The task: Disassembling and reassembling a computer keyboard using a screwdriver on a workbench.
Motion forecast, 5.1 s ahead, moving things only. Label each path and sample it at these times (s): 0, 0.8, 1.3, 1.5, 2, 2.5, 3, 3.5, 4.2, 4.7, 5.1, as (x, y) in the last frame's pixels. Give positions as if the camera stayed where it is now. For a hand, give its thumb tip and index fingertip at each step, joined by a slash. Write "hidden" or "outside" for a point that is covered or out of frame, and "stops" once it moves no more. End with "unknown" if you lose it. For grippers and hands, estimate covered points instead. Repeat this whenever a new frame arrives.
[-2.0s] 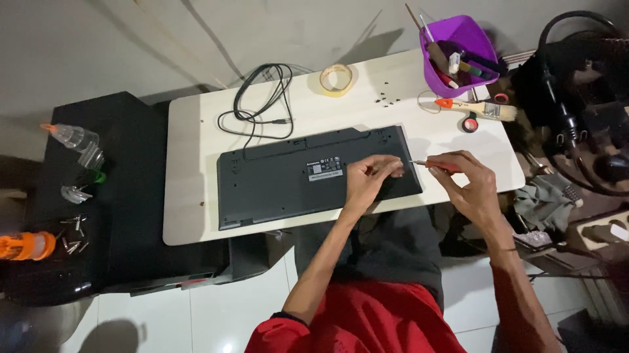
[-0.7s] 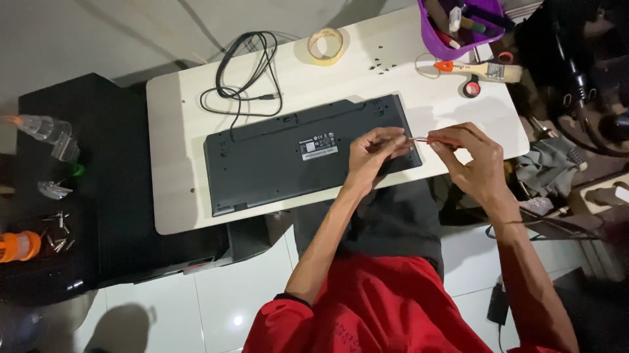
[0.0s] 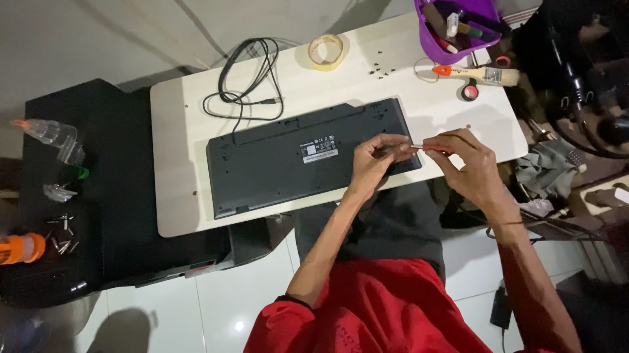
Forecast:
small red-handled screwdriver: (436, 149) (427, 153) (424, 154) (423, 154) hidden hidden hidden hidden hidden hidden hidden
left hand: (409, 145)/(408, 137) (410, 158)/(422, 151) (411, 159)/(421, 153) (409, 159)/(420, 152) (407, 159)/(419, 141) (409, 159)/(418, 152) (408, 159)/(416, 154) (411, 161)/(416, 157) (407, 163)/(410, 157) (409, 161)/(414, 148) (410, 161)/(413, 151)
right hand: (428, 149)/(424, 141) (424, 154)/(422, 151) (420, 154)/(421, 154) (419, 153)/(419, 153) (416, 158)/(417, 157) (420, 159)/(417, 159) (422, 156)/(422, 158) (426, 155)/(430, 156) (416, 157)/(418, 150) (408, 164)/(409, 136) (428, 147)/(395, 140)

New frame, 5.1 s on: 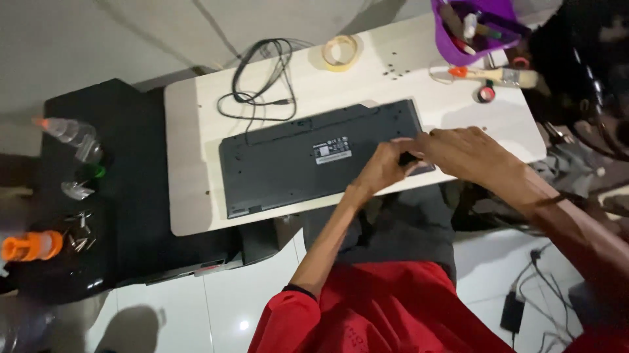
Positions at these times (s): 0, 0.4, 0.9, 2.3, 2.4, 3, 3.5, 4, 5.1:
left hand: (422, 164)/(427, 153) (427, 159)/(433, 153) (420, 158)/(435, 149) (416, 197)/(413, 189) (431, 210)/(429, 188) (427, 193)/(435, 184) (427, 187)/(426, 184) (429, 166)/(434, 181) (426, 166)/(435, 175)
right hand: (442, 150)/(409, 142) (427, 152)/(429, 142) (430, 151)/(437, 147) (440, 155)/(421, 158) (438, 156)/(425, 158) (434, 161)/(433, 169) (432, 163)/(432, 171) (430, 167)/(437, 172) (432, 154)/(437, 156)

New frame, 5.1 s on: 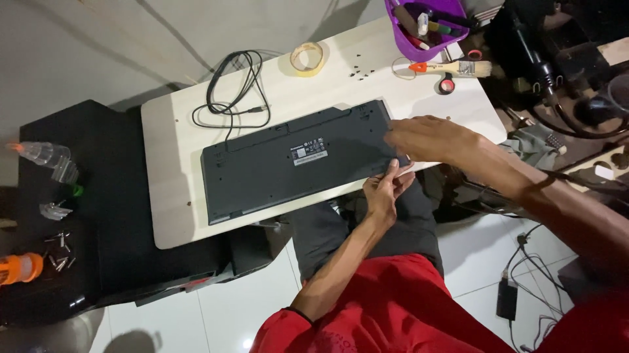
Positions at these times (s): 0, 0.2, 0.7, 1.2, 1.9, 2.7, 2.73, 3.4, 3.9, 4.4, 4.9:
left hand: (398, 158)/(408, 166) (396, 157)/(407, 165) (397, 159)/(397, 175) (396, 162)/(399, 177) (400, 163)/(414, 171) (400, 164)/(403, 178) (400, 164)/(402, 177) (401, 161)/(411, 171) (398, 159)/(405, 174) stops
right hand: (402, 146)/(407, 148) (402, 139)/(410, 146) (401, 147)/(388, 138) (407, 151)/(395, 146) (408, 155)/(411, 158) (402, 158)/(409, 155) (402, 158)/(408, 155) (405, 155)/(409, 151) (411, 157)/(410, 152) (408, 153)/(411, 151) (410, 152)/(408, 153)

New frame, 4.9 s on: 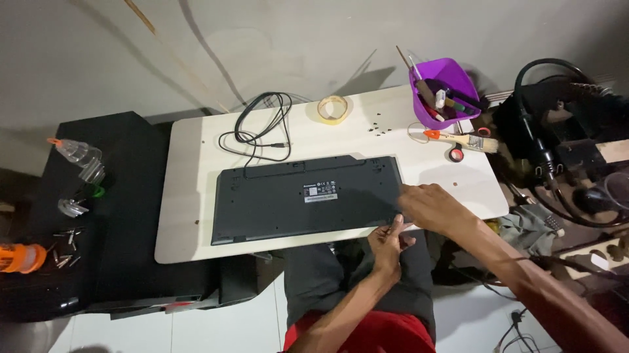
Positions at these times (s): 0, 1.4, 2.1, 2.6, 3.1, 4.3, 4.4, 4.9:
black Lenovo keyboard: (310, 200) (310, 200) (310, 200) (310, 200) (310, 200) (313, 187) (311, 184) (313, 175)
small red-handled screwdriver: hidden hidden (424, 172) hidden hidden (418, 210) (419, 204) (423, 186)
left hand: (403, 215)/(406, 227) (402, 215)/(403, 224) (393, 214)/(403, 206) (341, 236)/(347, 244) (318, 220)/(341, 233) (244, 229)/(231, 212) (240, 221)/(228, 209) (241, 203)/(226, 196)
right hand: (412, 209)/(411, 209) (404, 214)/(409, 212) (418, 178)/(420, 178) (446, 198)/(444, 214) (474, 269)/(470, 273) (396, 210)/(402, 185) (397, 201)/(402, 182) (393, 181)/(396, 168)

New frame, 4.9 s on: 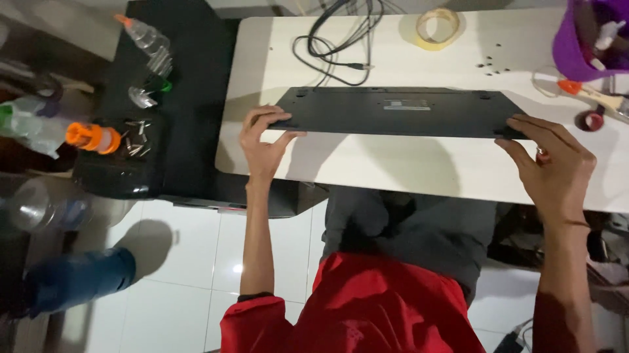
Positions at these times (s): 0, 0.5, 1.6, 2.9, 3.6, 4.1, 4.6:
black Lenovo keyboard: (398, 112) (401, 111) (406, 107) (301, 53) (375, 141) (359, 149) (352, 148)
small red-handled screwdriver: (542, 155) (434, 146) hidden (429, 173) (480, 154) (514, 141) hidden
left hand: (305, 128)/(290, 117) (306, 128)/(291, 118) (369, 137)/(375, 108) (299, 95)/(286, 108) (338, 155)/(347, 150) (333, 157)/(335, 156) (332, 163)/(337, 163)
right hand: (498, 139)/(510, 123) (408, 132)/(410, 118) (444, 126)/(437, 117) (424, 172)/(421, 156) (504, 156)/(494, 159) (518, 148)/(518, 130) (516, 118)/(515, 105)

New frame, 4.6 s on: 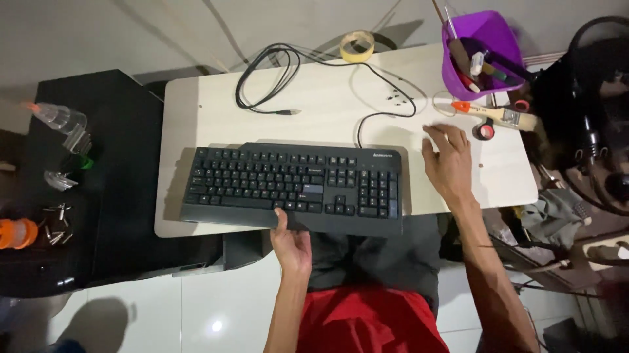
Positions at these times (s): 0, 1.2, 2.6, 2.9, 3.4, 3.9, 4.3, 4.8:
black Lenovo keyboard: (294, 188) (268, 190) (269, 190) (269, 189) (289, 185) (319, 175) (329, 175) (329, 175)
small red-handled screwdriver: hidden (443, 161) (443, 161) (443, 161) (443, 163) (504, 145) (498, 146) (498, 148)
yellowish tape roll: (357, 46) (408, 84) (450, 131) (456, 134) stops
bunch of small black screws: (398, 95) hidden (435, 124) (443, 129) stops
left hand: (276, 207)/(282, 204) (238, 217)/(245, 202) (237, 217)/(245, 206) (237, 219)/(244, 200) (269, 217)/(262, 216) (307, 221)/(310, 221) (315, 224)/(326, 225) (314, 217)/(329, 219)
right hand: (426, 139)/(422, 128) (422, 105)/(417, 100) (461, 150)/(452, 150) (472, 155)/(460, 147) (448, 172)/(454, 162) (509, 160)/(515, 159) (501, 158)/(507, 160) (496, 159)/(508, 157)

